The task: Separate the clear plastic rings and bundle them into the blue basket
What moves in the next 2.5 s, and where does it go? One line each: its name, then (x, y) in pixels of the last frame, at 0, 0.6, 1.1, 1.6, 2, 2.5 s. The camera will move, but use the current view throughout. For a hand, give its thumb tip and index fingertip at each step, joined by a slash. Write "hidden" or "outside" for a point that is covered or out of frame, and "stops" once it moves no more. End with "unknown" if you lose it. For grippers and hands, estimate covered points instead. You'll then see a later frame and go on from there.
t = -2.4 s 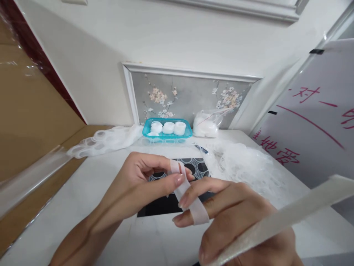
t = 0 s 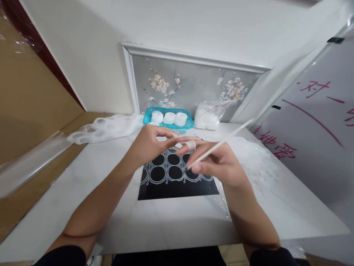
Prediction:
white craft knife with black blade: (220, 144) (187, 133) (193, 126) (200, 127) (204, 124) (214, 118)
bundle of clear plastic rings: (185, 145) (183, 138) (184, 137) (182, 144) (185, 139) hidden
left hand: (180, 138)/(179, 143) (191, 143)/(188, 144) (182, 145)/(177, 153) (180, 149)/(182, 159) (187, 147)/(185, 149) unknown
right hand: (190, 170)/(186, 168) (186, 128)/(186, 130) (192, 125)/(191, 129) (190, 126)/(187, 132) (191, 124)/(186, 131) (200, 119)/(196, 123)

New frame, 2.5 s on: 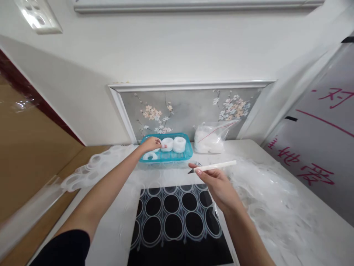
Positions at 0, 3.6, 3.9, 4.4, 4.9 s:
white craft knife with black blade: (213, 166) (268, 161) (272, 161) (279, 163) (224, 207)
right hand: (195, 170)/(192, 172) (241, 155)/(236, 157) (244, 156)/(238, 158) (247, 157)/(242, 158) (201, 211)/(199, 212)

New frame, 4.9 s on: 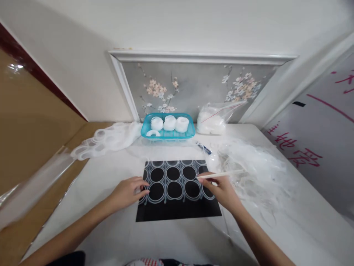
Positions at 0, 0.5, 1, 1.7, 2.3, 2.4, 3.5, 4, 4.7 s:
white craft knife with black blade: (220, 174) (220, 209) (249, 215) (217, 198) (211, 206) (241, 223) (167, 193) (167, 197) (191, 161)
clear plastic sheet of pre-cut rings: (174, 180) (172, 180) (170, 180) (166, 199) (168, 209) (170, 212) (172, 205) (169, 202) (167, 202)
left hand: (150, 189)/(150, 186) (138, 203)/(135, 209) (130, 207)/(129, 216) (145, 223)/(142, 225) outside (144, 265)/outside (148, 242)/(159, 230) (153, 243)/(160, 226) (150, 241)/(159, 227)
right hand: (199, 177)/(197, 179) (207, 196)/(199, 193) (227, 191)/(226, 192) (194, 201)/(193, 202) (193, 211)/(192, 211) (210, 219)/(209, 215) (153, 207)/(153, 208) (152, 209)/(151, 211) (168, 173)/(163, 175)

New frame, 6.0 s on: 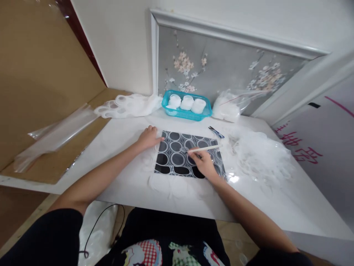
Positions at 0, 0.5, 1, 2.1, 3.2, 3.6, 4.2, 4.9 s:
white craft knife with black blade: (203, 149) (200, 148) (196, 149) (208, 151) (225, 147) (218, 154) (219, 149) (222, 158)
small bunch of clear plastic rings: hidden hidden hidden (195, 151) (210, 145) (206, 151) stops
left hand: (162, 139)/(158, 135) (168, 130)/(168, 124) (174, 171)/(179, 166) (184, 174)/(187, 165) (190, 172)/(197, 167) (189, 174)/(202, 164) stops
right hand: (190, 152)/(188, 154) (185, 150)/(182, 152) (181, 154)/(180, 157) (198, 154)/(196, 155) (216, 146)/(212, 147) (211, 155)/(207, 155) (211, 152)/(209, 154) (209, 159)/(204, 159)

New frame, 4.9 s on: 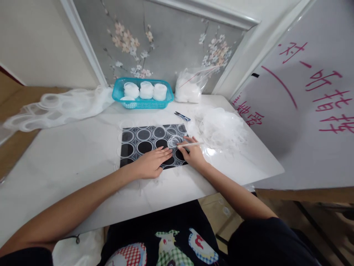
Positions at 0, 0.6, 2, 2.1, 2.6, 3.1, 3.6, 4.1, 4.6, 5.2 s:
white craft knife with black blade: (190, 144) (198, 138) (198, 138) (198, 138) (200, 140) (231, 101) (144, 142) (145, 148) (161, 130) (163, 143)
small bunch of clear plastic rings: (174, 142) (189, 138) (190, 136) (190, 137) (189, 138) (212, 118) (193, 124) (172, 131) (148, 139) hidden
left hand: (160, 167)/(173, 156) (185, 157)/(187, 148) (185, 157)/(186, 147) (185, 158)/(186, 147) (185, 158)/(186, 148) (163, 157)/(168, 146) (142, 189)/(145, 170) (142, 188)/(145, 170) (140, 183)/(144, 168) (150, 184)/(151, 165)
right hand: (178, 148)/(174, 150) (193, 140)/(191, 143) (193, 140)/(189, 140) (193, 140)/(189, 140) (191, 141)/(187, 141) (211, 111)/(212, 110) (129, 154)/(128, 157) (131, 161)/(128, 164) (148, 133)/(146, 136) (148, 153)/(147, 157)

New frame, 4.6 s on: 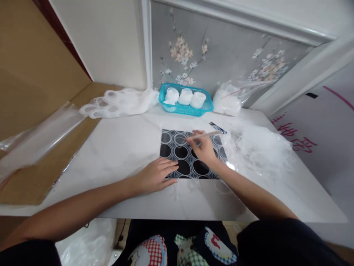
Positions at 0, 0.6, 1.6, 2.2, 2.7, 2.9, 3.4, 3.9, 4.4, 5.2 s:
white craft knife with black blade: (203, 135) (202, 148) (230, 118) (216, 150) (209, 163) (223, 134) (249, 137) (253, 144) (254, 143) (224, 152)
small bunch of clear plastic rings: (188, 140) hidden (212, 123) (210, 130) (208, 136) (207, 138) (240, 146) (241, 158) (246, 159) hidden
left hand: (177, 182)/(179, 168) (183, 185)/(184, 166) (183, 188)/(186, 167) (193, 181)/(195, 165) (191, 182)/(194, 166) (190, 180)/(194, 166) (190, 175)/(192, 165) (238, 156)/(234, 148) (211, 171)/(210, 161) (206, 174)/(206, 161)
right hand: (189, 135)/(186, 138) (186, 155)/(184, 158) (212, 120)/(207, 121) (201, 153)/(198, 156) (197, 159)/(193, 159) (213, 139)/(208, 138) (245, 138)/(246, 141) (248, 144)/(242, 150) (253, 141)/(243, 149) (214, 151)/(212, 154)

